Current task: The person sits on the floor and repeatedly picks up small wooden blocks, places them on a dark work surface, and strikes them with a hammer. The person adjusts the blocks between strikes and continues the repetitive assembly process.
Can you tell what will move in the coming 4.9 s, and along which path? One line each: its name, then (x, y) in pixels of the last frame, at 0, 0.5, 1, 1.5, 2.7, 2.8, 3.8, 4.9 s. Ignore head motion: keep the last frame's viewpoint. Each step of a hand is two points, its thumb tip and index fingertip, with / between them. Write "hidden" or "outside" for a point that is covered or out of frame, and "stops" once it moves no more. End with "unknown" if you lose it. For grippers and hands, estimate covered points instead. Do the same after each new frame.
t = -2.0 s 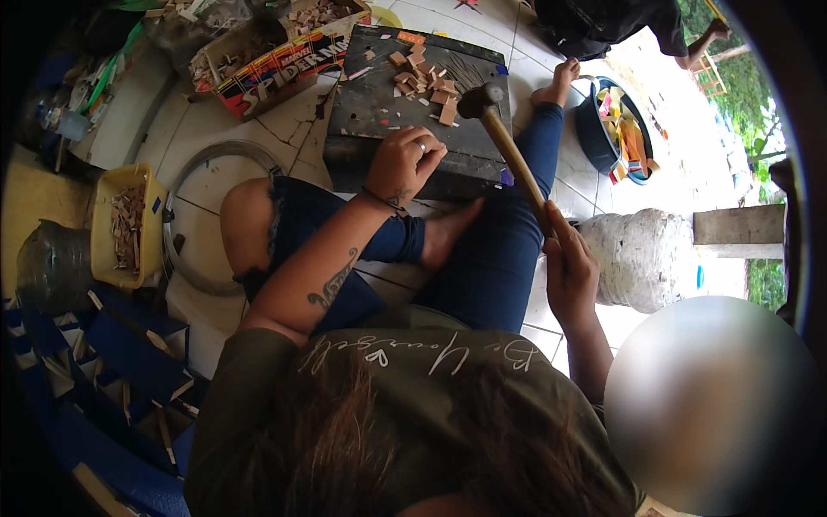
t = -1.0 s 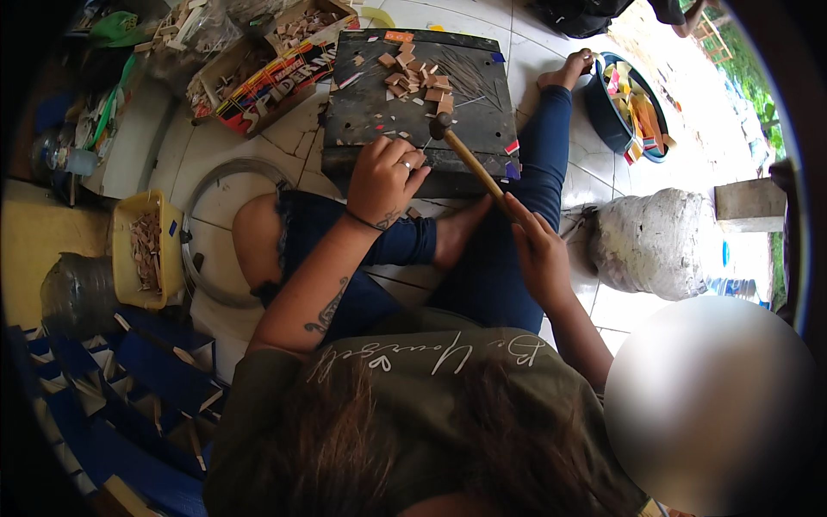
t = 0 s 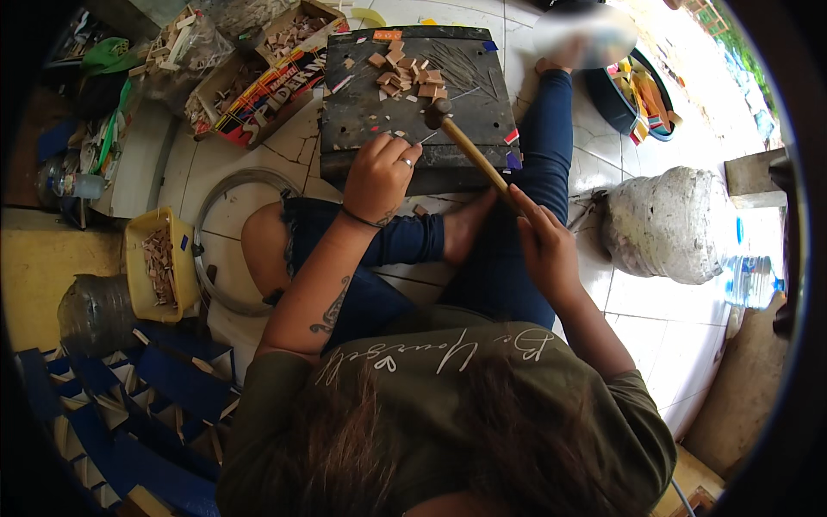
wooden-handled hammer: (478, 159) (486, 158) (524, 84) (485, 66) stops
thin metal wire pin: (428, 137) (428, 138) (398, 126) hidden hidden hidden hidden hidden
left hand: (411, 158)/(418, 150) (416, 158)/(418, 152) (379, 153)/(377, 141) (183, 255)/(182, 252) (390, 94)/(385, 73) (398, 88)/(394, 67) (427, 155)/(427, 146) (430, 153)/(425, 147)
right hand: (520, 220)/(512, 184) (522, 218)/(517, 182) (546, 140)/(545, 109) (504, 107)/(510, 82) (483, 71)/(485, 74) (485, 71)/(486, 75) (465, 121)/(467, 124) (509, 117)/(508, 118)

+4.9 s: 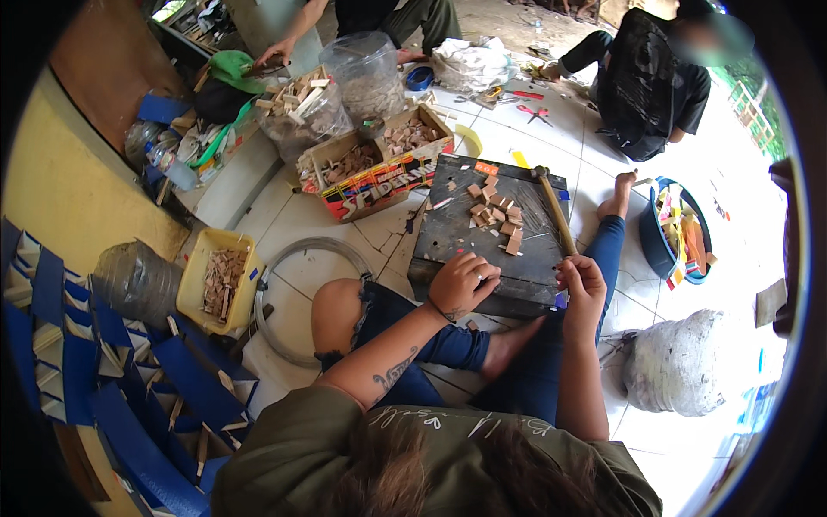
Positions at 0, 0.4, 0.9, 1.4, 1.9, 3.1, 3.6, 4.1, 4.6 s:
wooden-handled hammer: (560, 216) (560, 216) (560, 216) (560, 216) (560, 216) (566, 215) (550, 296) (543, 302) (541, 301)
right hand: (565, 262)/(564, 263) (561, 265)/(560, 265) (557, 263)/(557, 264) (519, 262)/(525, 260) (509, 268)/(515, 264) (569, 235)/(578, 212) (570, 359)/(574, 321) stops

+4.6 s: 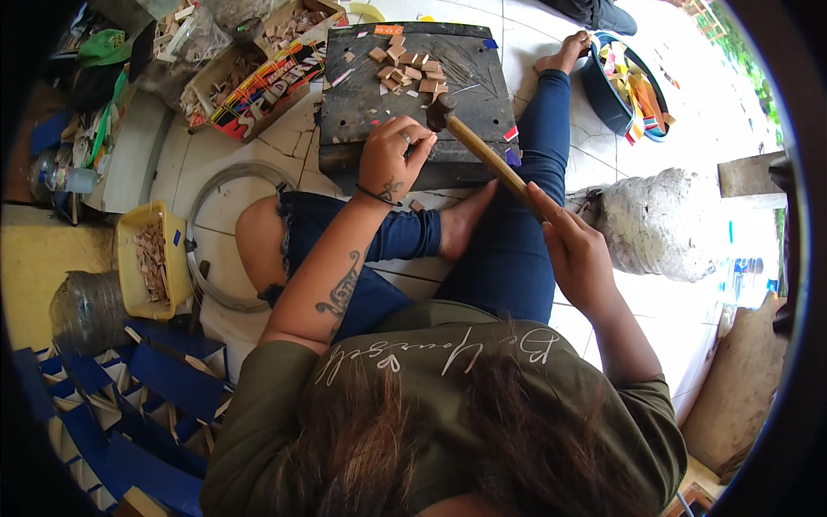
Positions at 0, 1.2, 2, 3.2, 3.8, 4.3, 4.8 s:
wooden-handled hammer: (492, 160) (488, 155) (506, 142) (495, 64) stops
small wooden block: hidden hidden hidden hidden (391, 73) (424, 144) (422, 143)
left hand: (434, 139)/(429, 141) (434, 140)/(429, 141) (433, 138)/(428, 139) (184, 173)/(159, 167) (397, 78)/(384, 76) (420, 149)/(418, 140) (424, 147)/(420, 142)
right hand: (547, 228)/(535, 183) (542, 225)/(530, 180) (549, 215)/(545, 171) (463, 65)/(465, 63) (470, 47)/(468, 53) (491, 126)/(480, 107) (476, 130)/(462, 114)

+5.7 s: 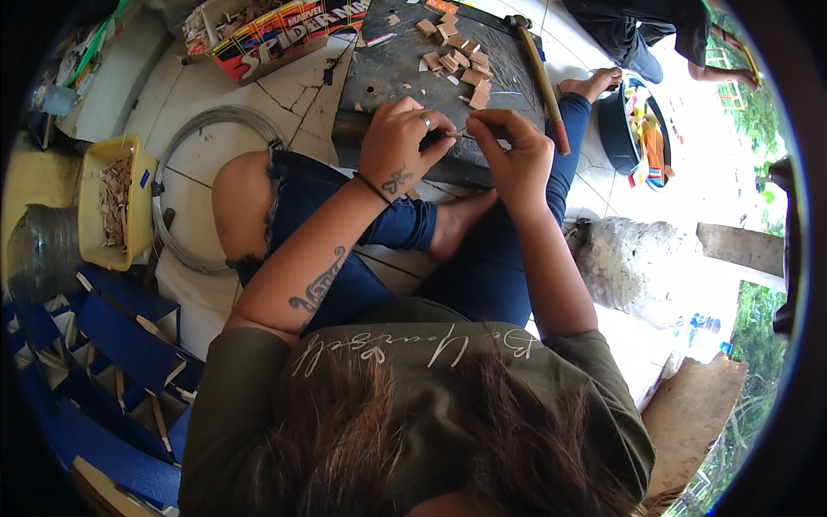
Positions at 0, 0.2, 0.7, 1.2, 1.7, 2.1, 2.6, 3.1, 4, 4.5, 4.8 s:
wooden-handled hammer: (543, 79) (543, 79) (543, 79) (543, 79) (542, 78) (574, 78) (563, 181) (575, 185) (593, 199) (605, 208) (633, 156)
right hand: (470, 125)/(475, 115) (470, 126)/(474, 117) (470, 124)/(474, 115) (467, 124)/(472, 116) (541, 97)/(565, 83) (564, 121)/(565, 105) (557, 254)/(568, 207) (561, 251)/(570, 204) (562, 250)/(568, 203) (562, 247)/(570, 199) (573, 184)/(582, 145)

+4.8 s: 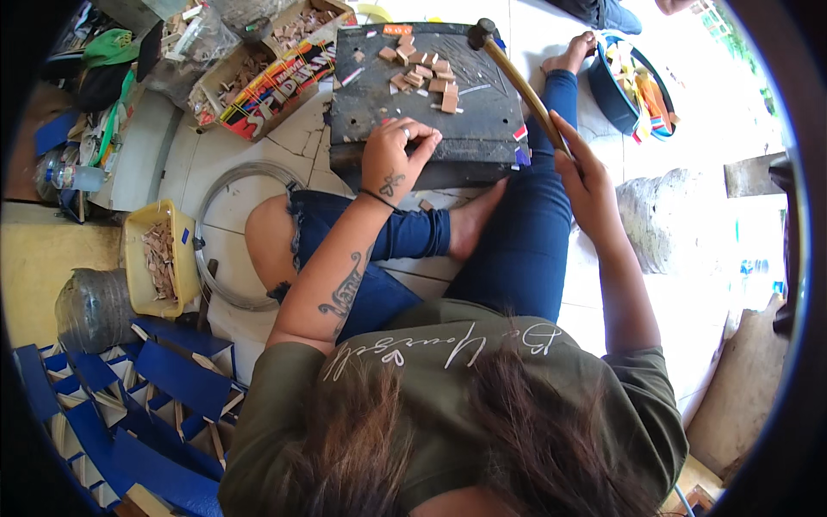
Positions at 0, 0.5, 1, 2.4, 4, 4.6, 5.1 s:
wooden-handled hammer: (526, 93) (482, 39) (456, 41) (456, 41) (456, 41) (456, 41) (510, 62)
left hand: (440, 135)/(432, 139) (169, 207)/(169, 206) (190, 159)/(174, 144) (442, 151)/(435, 145) (441, 148)/(433, 142) (445, 138)/(439, 136) (445, 137)/(437, 139)
right hand: (556, 153)/(553, 114) (503, 82)/(506, 64) (477, 65)/(476, 68) (456, 126)/(458, 120) (447, 135)/(454, 130) (459, 118)/(471, 103) (528, 92)/(528, 80)

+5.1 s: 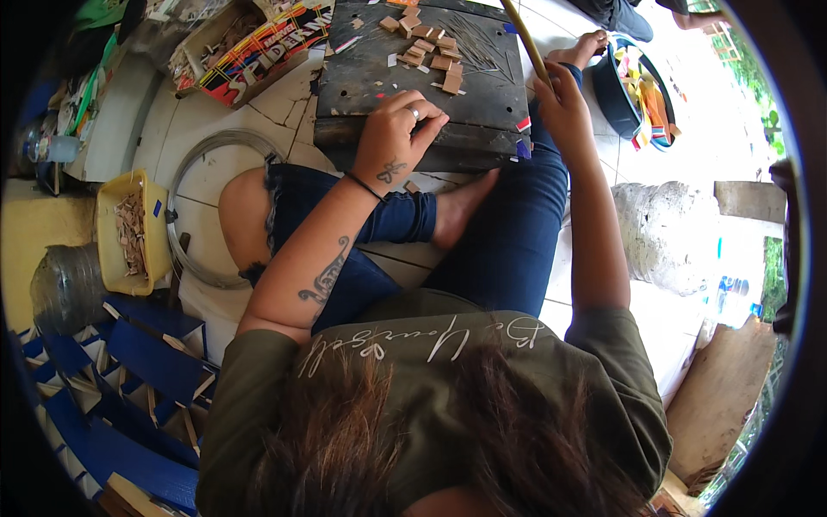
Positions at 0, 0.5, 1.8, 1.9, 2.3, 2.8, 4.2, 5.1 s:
wooden-handled hammer: (530, 49) (521, 149) (508, 151) (506, 152) (500, 147) (539, 103) (501, 43) (496, 77)
left hand: (443, 119)/(434, 120) (443, 120)/(434, 123) (441, 120)/(432, 123) (442, 120)/(433, 122) (442, 121)/(433, 124) (444, 120)/(436, 122) (380, 37)/(372, 9) (382, 64)/(382, 55)
right hand: (536, 83)/(537, 71) (555, 242)/(557, 193) (547, 237)/(549, 191) (550, 236)/(551, 189) (546, 234)/(547, 188) (560, 189)/(565, 144) (516, 64)/(515, 49) (513, 74)/(521, 80)

